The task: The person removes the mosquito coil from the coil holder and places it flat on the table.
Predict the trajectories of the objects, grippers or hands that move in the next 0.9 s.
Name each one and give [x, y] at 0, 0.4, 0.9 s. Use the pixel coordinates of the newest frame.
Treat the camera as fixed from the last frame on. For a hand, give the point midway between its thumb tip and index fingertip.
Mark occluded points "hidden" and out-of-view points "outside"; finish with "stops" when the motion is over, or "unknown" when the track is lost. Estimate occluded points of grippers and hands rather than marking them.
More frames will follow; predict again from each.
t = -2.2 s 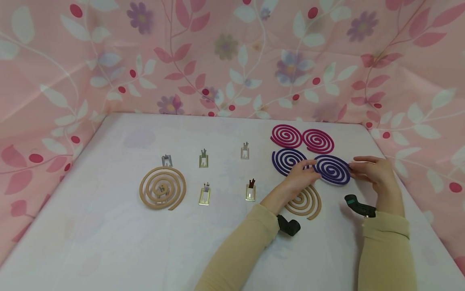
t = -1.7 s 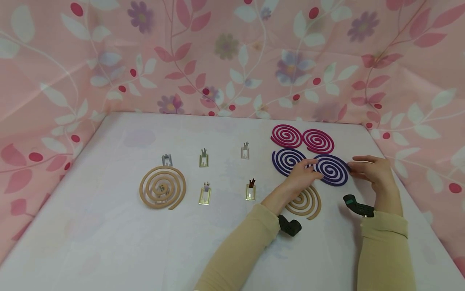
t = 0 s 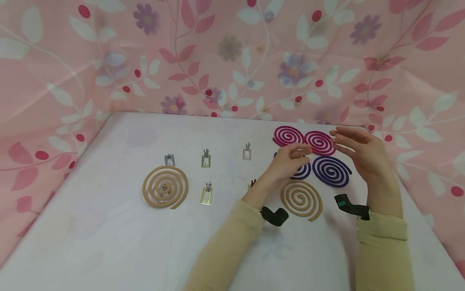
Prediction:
left hand: [310, 155] [275, 158] [242, 158]
right hand: [336, 130] [315, 129] [294, 132]

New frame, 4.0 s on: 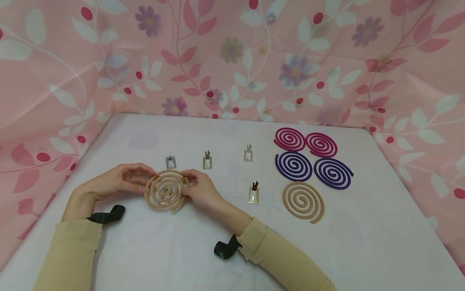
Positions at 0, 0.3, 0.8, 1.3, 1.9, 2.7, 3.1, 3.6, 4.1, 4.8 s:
tan mosquito coil: [166, 191] [166, 190] [165, 189] [165, 184] [176, 169] [209, 166] [233, 168] [262, 168] [289, 167] [327, 169]
left hand: [147, 184] [147, 183] [147, 182] [146, 177] [152, 167] [186, 166] [212, 166] [241, 164] [268, 160] [306, 163]
right hand: [177, 184] [177, 183] [177, 182] [178, 176] [190, 162] [224, 157] [250, 161] [279, 160] [305, 159] [345, 162]

